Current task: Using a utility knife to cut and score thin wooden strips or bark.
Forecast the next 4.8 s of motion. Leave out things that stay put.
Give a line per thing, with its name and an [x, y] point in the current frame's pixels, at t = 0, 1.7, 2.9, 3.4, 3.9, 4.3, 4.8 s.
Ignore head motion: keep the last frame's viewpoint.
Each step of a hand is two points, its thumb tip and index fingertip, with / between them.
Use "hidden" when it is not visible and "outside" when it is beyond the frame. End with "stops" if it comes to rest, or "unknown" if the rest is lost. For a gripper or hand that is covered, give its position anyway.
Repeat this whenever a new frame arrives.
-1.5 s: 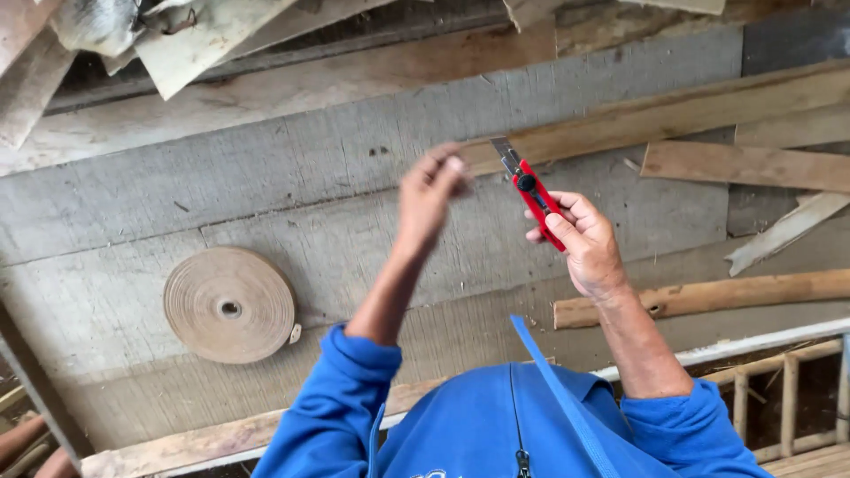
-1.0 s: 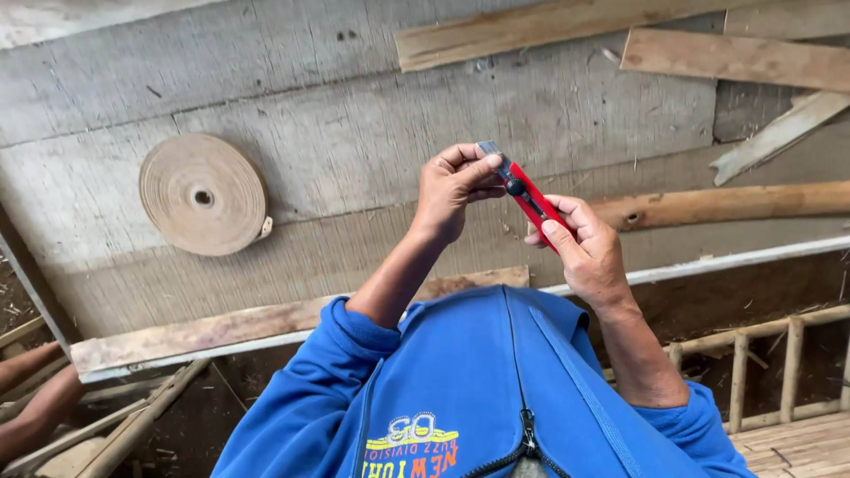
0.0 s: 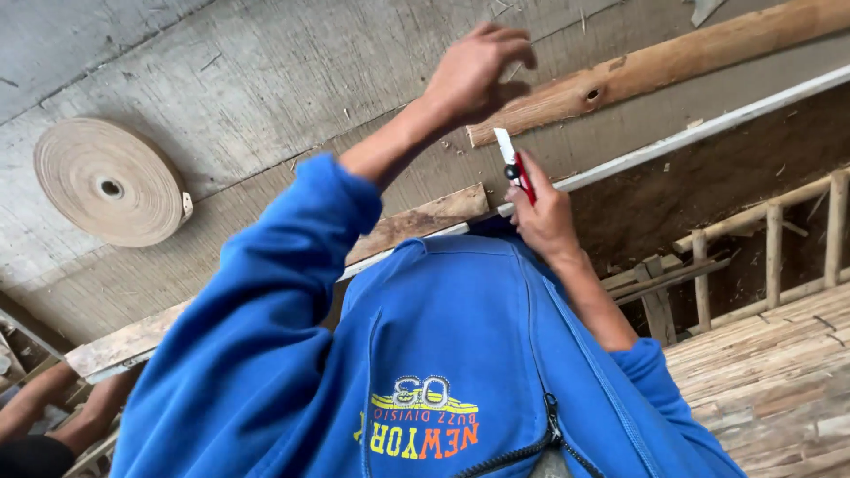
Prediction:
red utility knife: [517, 171] [485, 163] [482, 161] [484, 172] [495, 174] [482, 151] [486, 168]
right hand: [515, 185]/[525, 147] [491, 188]/[490, 148] [493, 184]/[490, 143] [490, 197]/[488, 157] [499, 195]/[503, 158] [489, 175]/[490, 133] [491, 193]/[490, 154]

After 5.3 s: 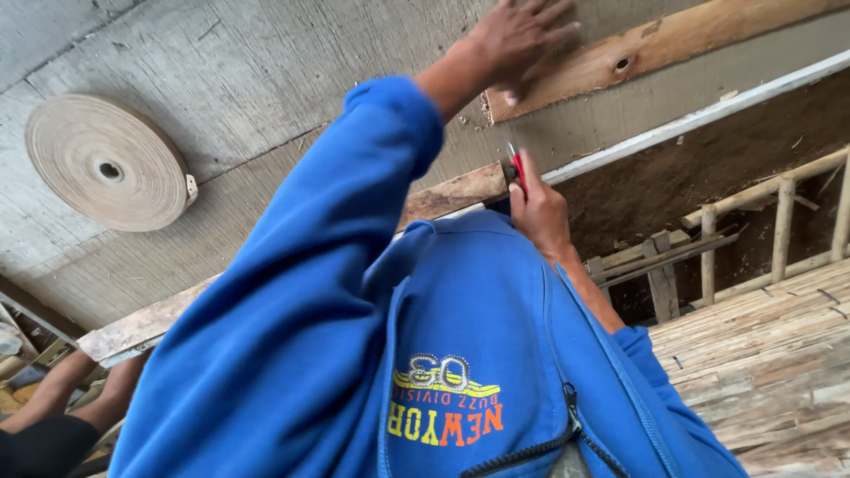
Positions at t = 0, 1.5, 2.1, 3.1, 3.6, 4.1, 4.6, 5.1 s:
red utility knife: [517, 167] [602, 44] [631, 58] [495, 69] [487, 67] [489, 64] [539, 132] [606, 39]
orange-brown wood strip with knot hole: [704, 27] [787, 8] [787, 8] [787, 8] [787, 8] [787, 8] [787, 8] outside
left hand: [520, 101]/[571, 14] [414, 72]/[408, 70] [423, 89]/[432, 51] unknown
right hand: [517, 183]/[526, 148] [580, 42]/[590, 27] [607, 62]/[615, 47] [492, 96]/[509, 40] [490, 96]/[501, 46] [491, 98]/[505, 44] [527, 154]/[527, 154] [602, 50]/[605, 28]

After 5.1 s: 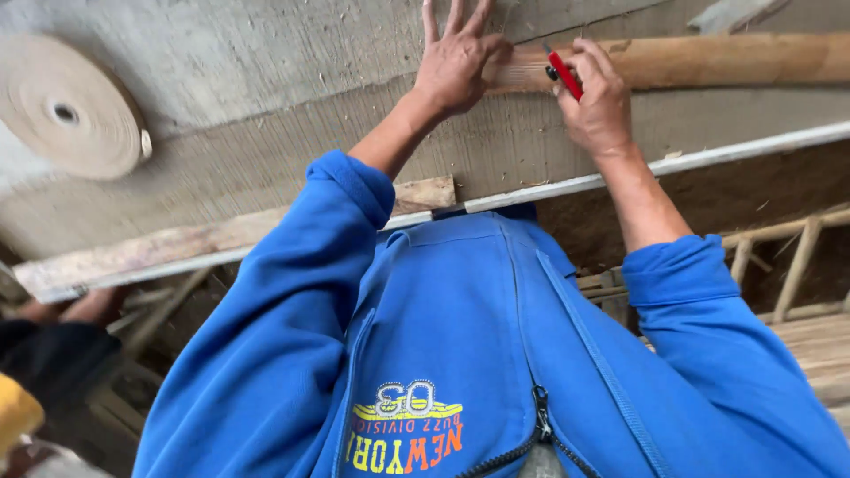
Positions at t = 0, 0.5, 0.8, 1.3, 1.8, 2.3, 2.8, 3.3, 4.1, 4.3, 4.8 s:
red utility knife: [563, 74] [587, 64] [593, 89] [580, 116] [584, 126] [576, 120] [560, 113] [556, 116] [516, 128] stops
orange-brown wood strip with knot hole: [730, 61] [709, 108] [674, 168] [663, 186] [651, 196] [733, 184] outside outside [595, 221] [577, 222] [518, 250]
pale wood strip with dark stains: [232, 235] [232, 235] [232, 235] [254, 233] [256, 233] [256, 229] [295, 227] [300, 222] [197, 240] stops
left hand: [478, 74]/[507, 56] [638, 337]/[747, 333] [466, 256]/[462, 207] [411, 213]/[382, 193] [400, 209]/[374, 194] [409, 206]/[389, 179] [446, 193]/[449, 167] [449, 190]/[449, 162] [400, 193]/[383, 172] [385, 197]/[365, 176] [345, 205]/[315, 191]
right hand: [559, 84]/[563, 63] [565, 95]/[593, 62] [587, 115]/[594, 102] [570, 151]/[579, 138] [564, 151]/[573, 145] [548, 141]/[563, 131] [533, 149]/[548, 137] [539, 150]/[548, 143] [491, 153]/[506, 143] [500, 157]/[508, 146] [503, 152]/[511, 139]

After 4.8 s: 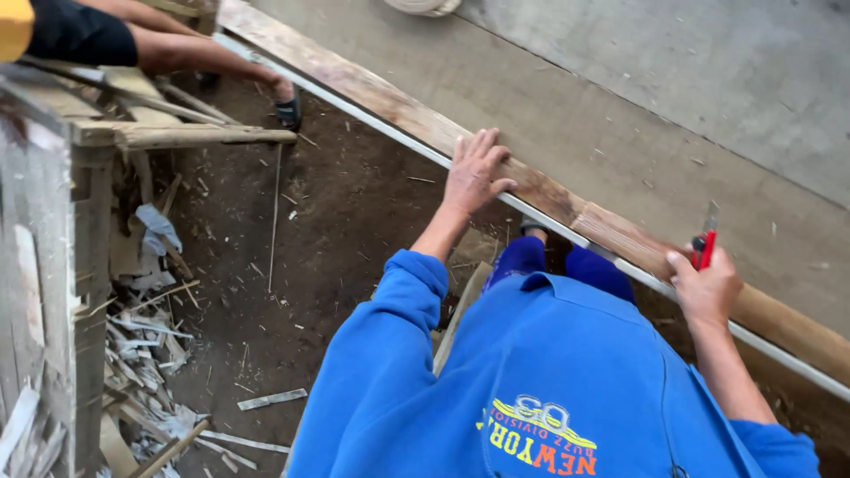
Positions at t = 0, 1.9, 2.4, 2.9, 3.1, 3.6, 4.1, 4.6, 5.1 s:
red utility knife: [705, 247] hidden [711, 198] [565, 146] [632, 185] [635, 205] [643, 220] [660, 223] [629, 212]
orange-brown wood strip with knot hole: [784, 325] hidden [766, 276] [675, 207] [684, 212] [705, 228] [683, 238] [591, 208] [537, 192]
pale wood strip with dark stains: [398, 109] [385, 110] [408, 31] outside outside [437, 31] [498, 30] stops
left hand: [516, 185]/[506, 156] [309, 75]/[306, 45] [261, 11]/[260, 12] [387, 14]/[396, 16] [390, 18]/[408, 12] [386, 75]/[397, 29] [462, 163]/[474, 130] [409, 111]/[410, 107] [442, 132]/[435, 131]

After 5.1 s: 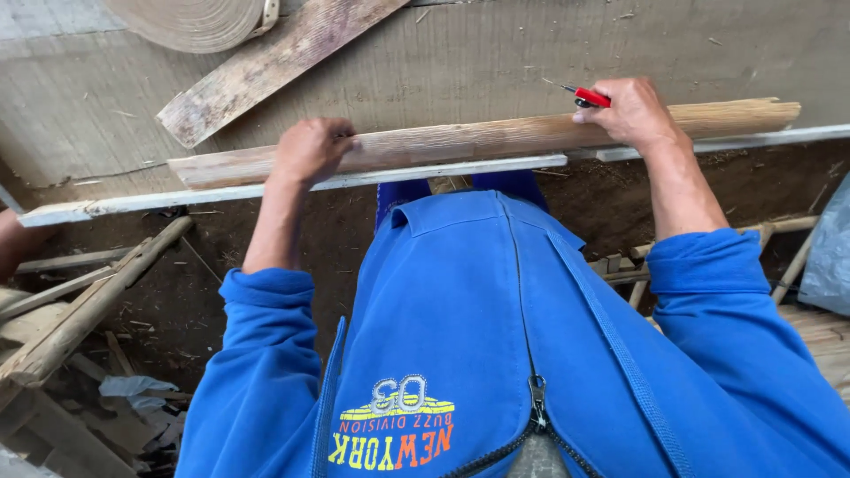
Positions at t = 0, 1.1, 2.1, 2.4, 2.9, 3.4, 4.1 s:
red utility knife: [588, 97] [494, 107] [581, 106] [613, 102] [615, 105] [634, 122] [660, 43]
orange-brown wood strip with knot hole: [491, 138] [352, 152] [328, 152] [332, 151] [337, 151] [345, 151] [320, 156]
left hand: [357, 144]/[347, 146] [187, 171]/[172, 157] [310, 148]/[296, 139] [317, 150]/[306, 137] [339, 142]/[341, 134] [512, 139]/[534, 124] [541, 136]/[554, 97]
right hand: [576, 121]/[595, 118] [486, 135]/[517, 129] [567, 125]/[579, 109] [580, 131]/[608, 115] [573, 129]/[622, 111] [607, 139]/[627, 136] [638, 58]/[654, 33]

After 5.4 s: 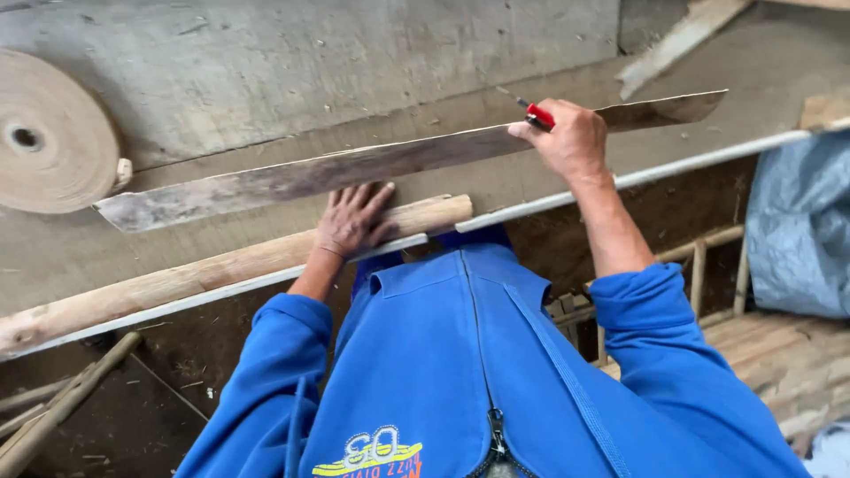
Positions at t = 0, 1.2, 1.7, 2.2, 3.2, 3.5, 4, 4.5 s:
red utility knife: [537, 116] hidden [509, 184] [510, 192] [608, 139] [639, 138] [648, 154] [694, 169]
pale wood strip with dark stains: [412, 155] hidden [491, 5] [491, 5] [581, 43] [614, 114] [627, 139] [615, 170]
left hand: [391, 227]/[393, 187] [409, 237]/[397, 188] [410, 229]/[394, 178] [394, 117]/[349, 71] [393, 126]/[401, 131] [442, 159]/[447, 166] [484, 175]/[485, 169] [450, 197]/[451, 186]

